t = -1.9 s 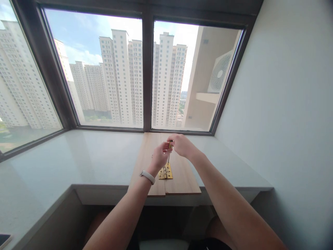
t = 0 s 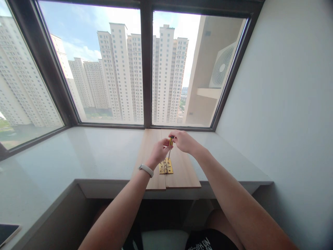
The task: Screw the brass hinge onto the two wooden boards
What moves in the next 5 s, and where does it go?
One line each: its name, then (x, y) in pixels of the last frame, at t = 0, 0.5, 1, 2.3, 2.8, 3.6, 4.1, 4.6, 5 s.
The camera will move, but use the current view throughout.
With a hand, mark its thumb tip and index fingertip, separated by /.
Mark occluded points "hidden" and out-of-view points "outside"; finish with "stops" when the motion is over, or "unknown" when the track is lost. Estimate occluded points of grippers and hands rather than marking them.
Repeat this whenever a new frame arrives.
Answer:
yellow and black screwdriver: (171, 144) (171, 146) (171, 146) (172, 145) (171, 144) (171, 146) (170, 146) (172, 138) (185, 149)
left hand: (173, 146)/(173, 144) (174, 148)/(172, 144) (175, 146)/(173, 145) (175, 147)/(173, 144) (172, 145)/(173, 145) (173, 148)/(172, 145) (174, 145)/(172, 145) (166, 145)/(165, 141) (156, 153)/(160, 154)
right hand: (173, 140)/(169, 140) (171, 138)/(175, 141) (169, 136)/(175, 141) (169, 138)/(174, 141) (170, 141)/(169, 138) (170, 140)/(173, 142) (169, 138)/(173, 140) (171, 135)/(172, 136) (184, 145)/(184, 146)

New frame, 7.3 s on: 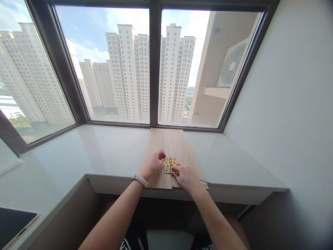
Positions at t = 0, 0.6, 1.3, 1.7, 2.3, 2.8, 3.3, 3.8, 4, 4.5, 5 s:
yellow and black screwdriver: (176, 172) (176, 171) (184, 157) (180, 148) (171, 148) (169, 146) (169, 146) (167, 144) (167, 145) stops
left hand: (166, 159)/(166, 158) (166, 161)/(168, 160) (167, 161)/(168, 161) (167, 161)/(168, 161) (166, 162)/(167, 161) (167, 162)/(168, 162) (166, 161)/(167, 162) (166, 161)/(167, 162) (167, 162)/(166, 162) (168, 161)/(167, 162) (172, 151)/(169, 145)
right hand: (172, 172)/(172, 171) (170, 171)/(174, 174) (176, 152)/(181, 161) (184, 133)/(183, 143) (172, 134)/(174, 144) (167, 133)/(170, 141) (165, 132)/(168, 141) (164, 138)/(163, 139) (163, 142)/(165, 141) (168, 141)/(164, 141) (164, 140)/(173, 143)

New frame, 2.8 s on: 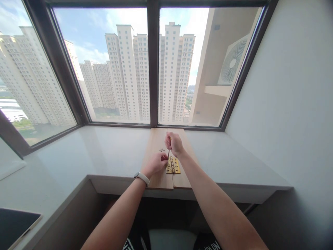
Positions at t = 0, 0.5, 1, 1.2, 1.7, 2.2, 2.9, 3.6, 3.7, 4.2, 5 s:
left hand: (168, 162)/(169, 161) (167, 161)/(168, 162) (167, 161)/(168, 162) (168, 162)/(167, 162) (169, 161)/(168, 162) (172, 150)/(169, 144) (173, 150)/(171, 146) stops
right hand: (167, 133)/(170, 141) (166, 132)/(168, 141) (164, 138)/(164, 139) (163, 142)/(165, 141) (168, 141)/(165, 141) (164, 140)/(173, 143) (167, 141)/(171, 144) (172, 141)/(171, 143) (171, 141)/(172, 144) (168, 139)/(173, 142) (169, 137)/(172, 140)

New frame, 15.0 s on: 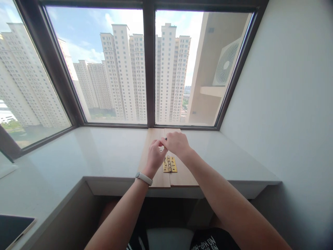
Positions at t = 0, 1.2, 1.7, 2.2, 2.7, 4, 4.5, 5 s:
yellow and black screwdriver: (165, 146) (165, 146) (165, 146) (165, 146) (164, 146) (164, 145) (191, 143) (200, 157)
left hand: (167, 147)/(166, 147) (167, 148)/(165, 145) (167, 146)/(166, 146) (167, 148)/(167, 146) (168, 148)/(165, 145) (156, 155)/(156, 156) (160, 154)/(162, 152) (172, 157)/(173, 157)
right hand: (163, 138)/(169, 142) (164, 139)/(168, 142) (163, 139)/(169, 142) (165, 141)/(168, 144) (162, 139)/(167, 141) (161, 144)/(166, 144) (192, 138)/(194, 142) (203, 155)/(205, 156)

